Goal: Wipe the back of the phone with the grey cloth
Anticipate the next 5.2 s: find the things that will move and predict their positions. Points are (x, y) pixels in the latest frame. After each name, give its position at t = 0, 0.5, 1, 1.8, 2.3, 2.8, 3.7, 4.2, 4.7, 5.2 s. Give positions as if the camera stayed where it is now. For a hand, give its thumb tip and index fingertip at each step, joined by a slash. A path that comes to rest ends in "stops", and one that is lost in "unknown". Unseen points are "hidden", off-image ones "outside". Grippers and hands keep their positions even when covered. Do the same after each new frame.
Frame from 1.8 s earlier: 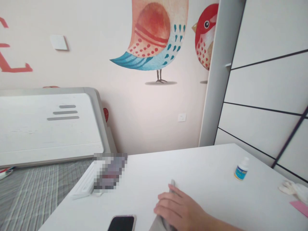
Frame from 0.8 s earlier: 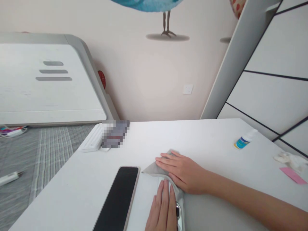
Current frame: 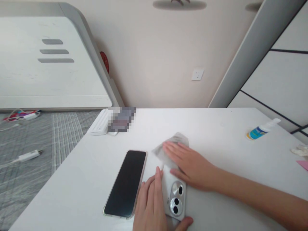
grey cloth: (173, 151) (174, 153) (175, 165) (175, 160) (172, 178) (177, 162) (171, 172) (169, 179) (166, 183) (170, 189)
white phone: (173, 182) (174, 181) (174, 184) (174, 182) (175, 180) (176, 181) (181, 173) (179, 177) stops
left hand: (175, 212)/(156, 173) (174, 210)/(157, 174) (173, 207)/(157, 172) (175, 203)/(156, 174) (173, 203)/(156, 175) (173, 201)/(158, 172) (173, 198)/(155, 172) (173, 201)/(158, 172) (170, 203)/(156, 173) (171, 200)/(158, 173)
right hand: (168, 177)/(162, 152) (170, 193)/(164, 154) (172, 195)/(161, 162) (172, 205)/(166, 150) (175, 230)/(156, 184) (176, 163)/(165, 155) (172, 190)/(159, 178) (170, 196)/(157, 169) (170, 199)/(158, 166) (170, 201)/(158, 168)

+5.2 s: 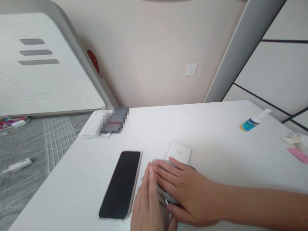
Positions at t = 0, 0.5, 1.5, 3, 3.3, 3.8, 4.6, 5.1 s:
grey cloth: (166, 186) (167, 180) (177, 151) (172, 168) (170, 179) (174, 171) (172, 179) (170, 172)
left hand: (167, 197)/(152, 171) (172, 197)/(152, 172) (172, 196)/(154, 169) (173, 198)/(155, 170) (175, 198)/(157, 169) (174, 199)/(157, 169) (171, 202)/(158, 170) (171, 198)/(158, 169)
right hand: (166, 198)/(154, 166) (168, 177)/(155, 159) (171, 158)/(163, 142) (166, 189)/(155, 157) (169, 205)/(154, 164) (169, 199)/(154, 164) (165, 177)/(157, 154) (161, 182)/(155, 155)

